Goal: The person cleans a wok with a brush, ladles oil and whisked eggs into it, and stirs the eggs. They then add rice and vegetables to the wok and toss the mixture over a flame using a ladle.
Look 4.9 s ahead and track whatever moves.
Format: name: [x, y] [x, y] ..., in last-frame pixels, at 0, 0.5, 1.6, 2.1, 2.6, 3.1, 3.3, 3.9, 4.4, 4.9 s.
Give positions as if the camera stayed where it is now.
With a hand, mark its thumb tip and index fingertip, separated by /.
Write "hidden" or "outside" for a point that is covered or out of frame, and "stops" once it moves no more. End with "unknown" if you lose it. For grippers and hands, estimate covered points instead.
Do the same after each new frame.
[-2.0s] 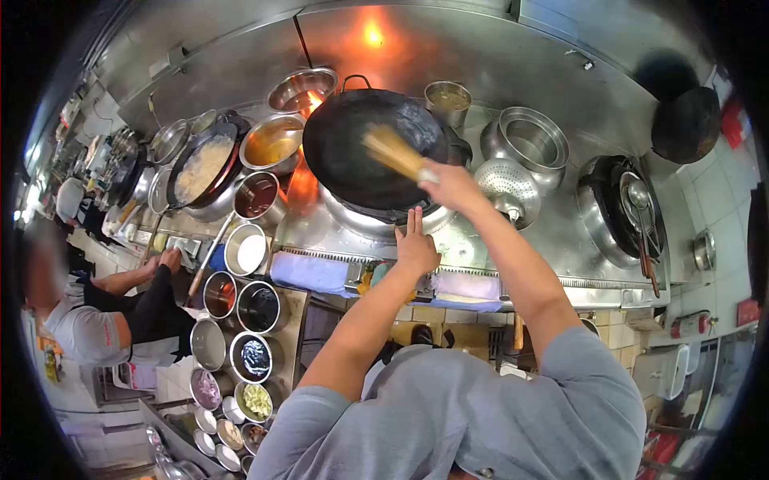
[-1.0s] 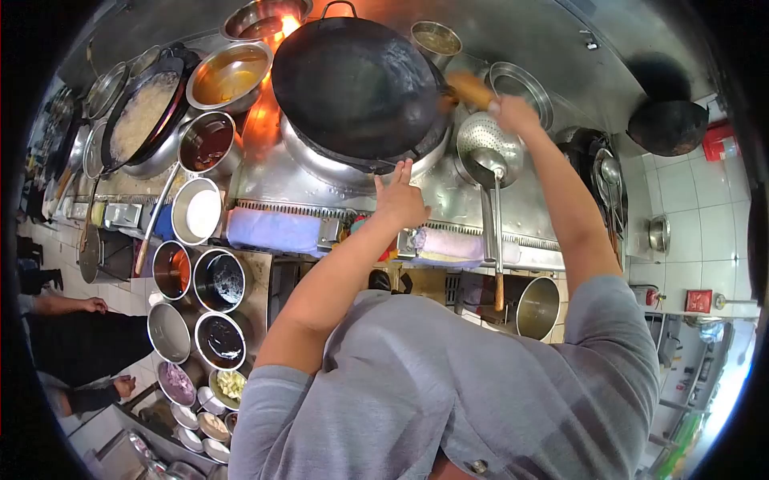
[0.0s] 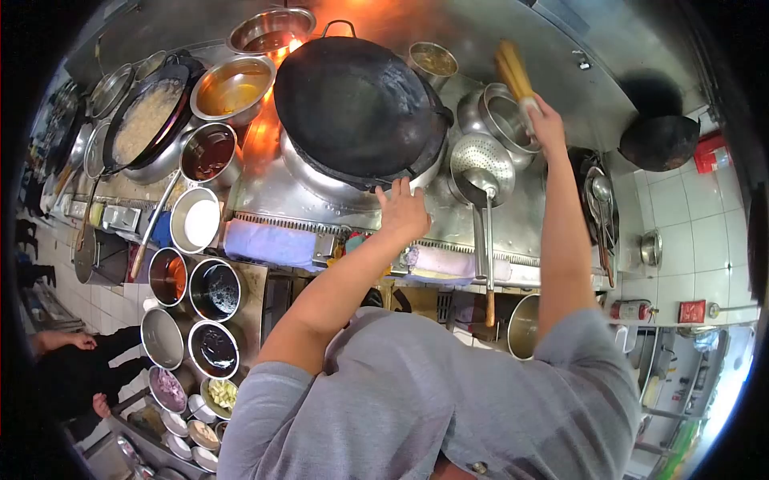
black wok with loop handles: [356, 107] [380, 120] [391, 114] [383, 114] [387, 111] [382, 114] [371, 119] stops
bamboo wok brush: [518, 79] [552, 213] [471, 143] [308, 102] [300, 126] [415, 107] [441, 22] [444, 50] [550, 74] [447, 224]
left hand: [427, 218]/[413, 196] [393, 203]/[379, 206] [357, 170]/[348, 181] [358, 183]/[347, 188] [358, 183]/[350, 185] [363, 188]/[351, 189] [378, 197]/[367, 196] [382, 190]/[373, 190] [382, 190]/[371, 190] [397, 303]/[386, 282]
right hand: [527, 108]/[531, 100] [548, 234]/[549, 222] [506, 178]/[501, 141] [354, 110]/[355, 103] [349, 138]/[346, 122] [456, 117]/[454, 106] [467, 61]/[478, 54] [449, 84]/[455, 89] [551, 113]/[560, 102] [462, 270]/[466, 248]

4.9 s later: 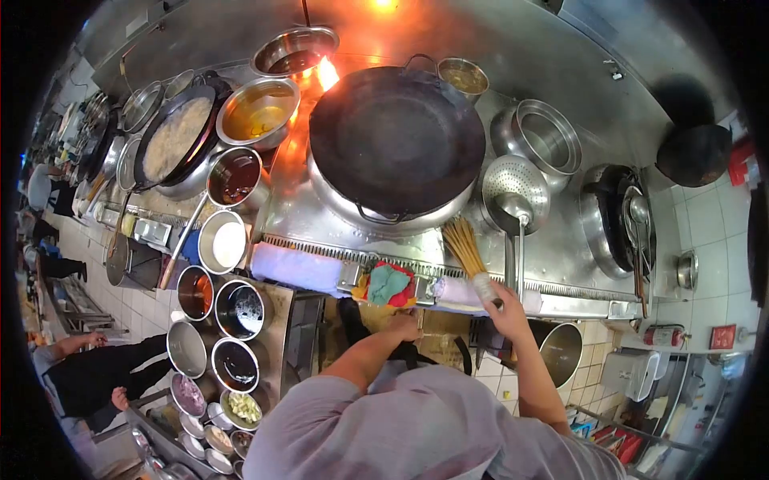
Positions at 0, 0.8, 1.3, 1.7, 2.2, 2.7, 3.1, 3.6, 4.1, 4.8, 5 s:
steel ladle with wooden handle: [521, 258] [552, 204] [260, 136] [246, 152] [417, 241] [457, 242] [478, 246] [463, 288] [459, 311] [461, 317] [464, 315]
left hand: [423, 331]/[413, 309] [360, 354]/[361, 352] [322, 396]/[324, 390] [317, 388]/[321, 385] [364, 317]/[363, 312] [392, 229]/[391, 223] [367, 356]/[365, 351] [340, 393]/[341, 395] [351, 442]/[355, 441] [352, 440]/[350, 439] [348, 438]/[348, 437]
right hand: [488, 304]/[494, 281] [542, 272]/[541, 262] [306, 171]/[308, 169] [272, 148]/[274, 152] [435, 267]/[430, 256] [477, 262]/[469, 256] [462, 308]/[475, 285] [453, 319]/[456, 315] [438, 318]/[439, 321] stops

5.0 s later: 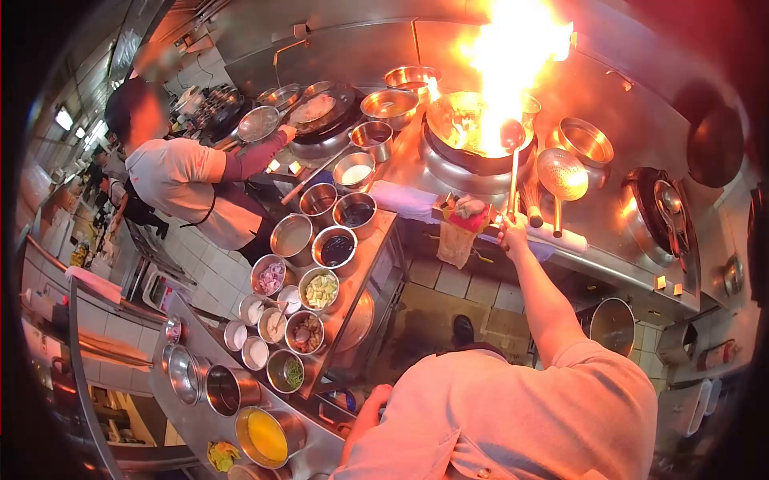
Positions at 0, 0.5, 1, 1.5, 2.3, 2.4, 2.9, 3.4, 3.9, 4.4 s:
steel ladle with wooden handle: [514, 175] [495, 145] [396, 109] [393, 94] [519, 128] [522, 117] [522, 167] [534, 137] [546, 152] [573, 200]
left hand: [396, 389]/[395, 391] [390, 387]/[394, 388] [389, 368]/[394, 372] [382, 370]/[384, 376] [375, 360]/[373, 366] [378, 358]/[375, 363] [402, 338]/[396, 342] [421, 286]/[416, 289] [475, 213]/[467, 189] [473, 213]/[463, 210]
right hand: [504, 215]/[505, 218] [490, 183]/[495, 177] [393, 130]/[390, 136] [401, 96]/[403, 97] [524, 155]/[527, 153] [528, 151]/[531, 148] [523, 220]/[531, 212] [539, 176]/[546, 167] [540, 193]/[544, 190] [568, 248]/[579, 236]

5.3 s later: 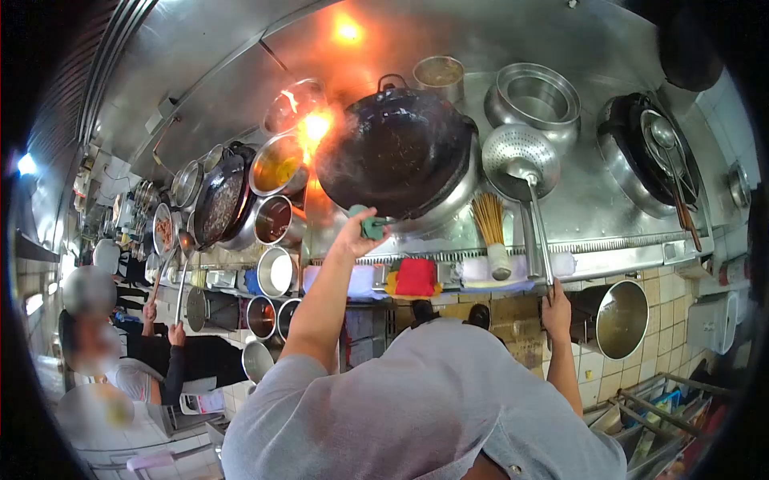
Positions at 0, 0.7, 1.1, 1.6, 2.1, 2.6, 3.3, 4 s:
black wok with loop handles: [392, 152] [295, 143] [228, 141] [217, 119] [240, 115] [377, 151] [370, 161] [326, 181]
steel ladle with wooden handle: [540, 234] [535, 220] [537, 226] [537, 225] [540, 224] [544, 183] [504, 164] [295, 192]
green cloth: [368, 223] [283, 209] [217, 179] [208, 147] [210, 153] [363, 220] [377, 222] hidden
left hand: [372, 208]/[374, 214] [281, 192]/[287, 196] [220, 168]/[222, 170] [220, 136]/[218, 142] [219, 141]/[220, 145] [362, 206]/[363, 208] [377, 209]/[381, 215] [415, 249]/[402, 228]
right hand: [547, 298]/[557, 278] [541, 295]/[553, 277] [541, 296]/[554, 278] [543, 297]/[554, 278] [544, 294]/[555, 279] [548, 263]/[551, 251] [516, 249]/[515, 235] [330, 231]/[329, 222]

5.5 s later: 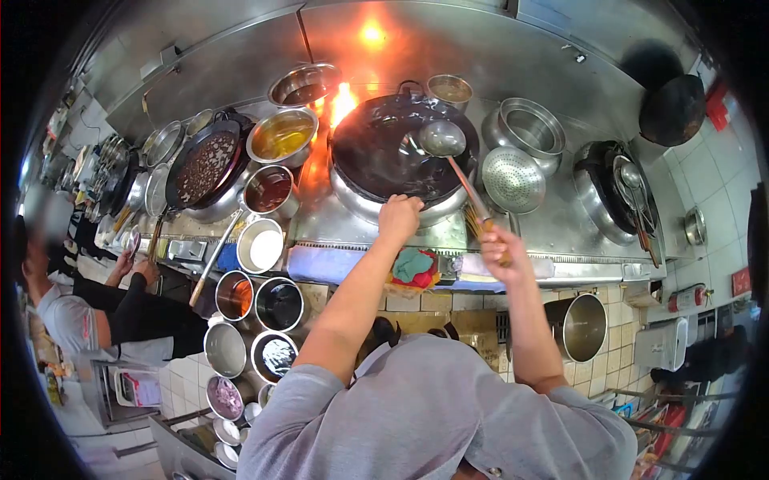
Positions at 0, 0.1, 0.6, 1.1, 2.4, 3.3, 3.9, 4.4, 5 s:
black wok with loop handles: [402, 146] [404, 147] [421, 152] stops
steel ladle with wooden handle: [466, 186] [472, 196] [479, 172] [476, 175] hidden [465, 170] [439, 152] [335, 361] outside
left hand: [421, 205]/[418, 205] [422, 205]/[420, 205] [419, 357]/[416, 353] [369, 406]/[368, 406] unknown
right hand: [494, 226]/[489, 224] [484, 243]/[485, 242] [485, 224]/[486, 221] [487, 226]/[488, 224] unknown

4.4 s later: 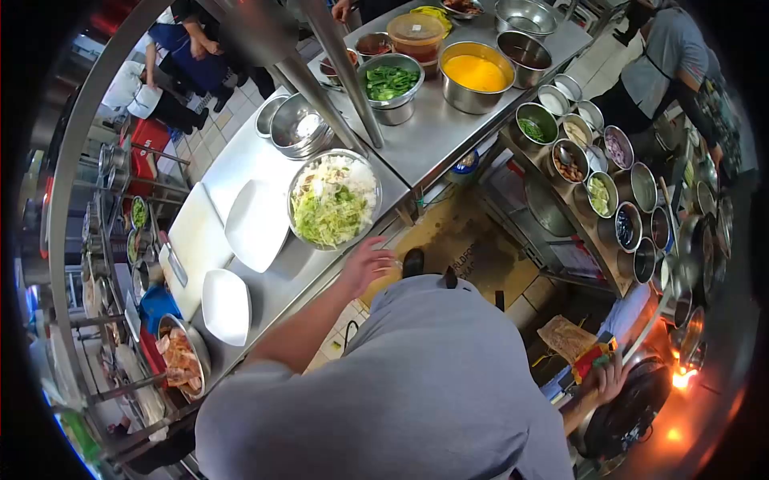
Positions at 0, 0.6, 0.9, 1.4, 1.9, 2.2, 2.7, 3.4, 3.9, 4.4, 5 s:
steel ladle with wooden handle: [643, 334] [515, 95] [495, 100] [446, 99] [435, 99] [436, 107] [404, 126] [404, 173] [471, 317] [579, 467] outside
steel bowl of rice and shredded vegetables: [334, 199] [336, 200] [344, 205] [364, 196] [368, 198] [367, 192] [372, 180] [390, 165] [430, 183] [575, 323] [652, 374]
left hand: [376, 252]/[383, 243] [320, 240]/[330, 232] [322, 244]/[331, 235] [334, 228]/[345, 217] [336, 227]/[347, 216] [337, 222]/[349, 210] [344, 208]/[355, 201] [362, 194]/[372, 189] [406, 205]/[413, 194] [546, 325]/[550, 323] [639, 373]/[641, 368]
right hand: [630, 363]/[633, 341] [530, 135]/[533, 122] [499, 109]/[501, 114] [448, 99]/[448, 105] [436, 102]/[436, 105] [445, 109]/[447, 117] [423, 133]/[420, 144] [426, 188]/[423, 202] [505, 358]/[481, 342] outside/[573, 475] outside

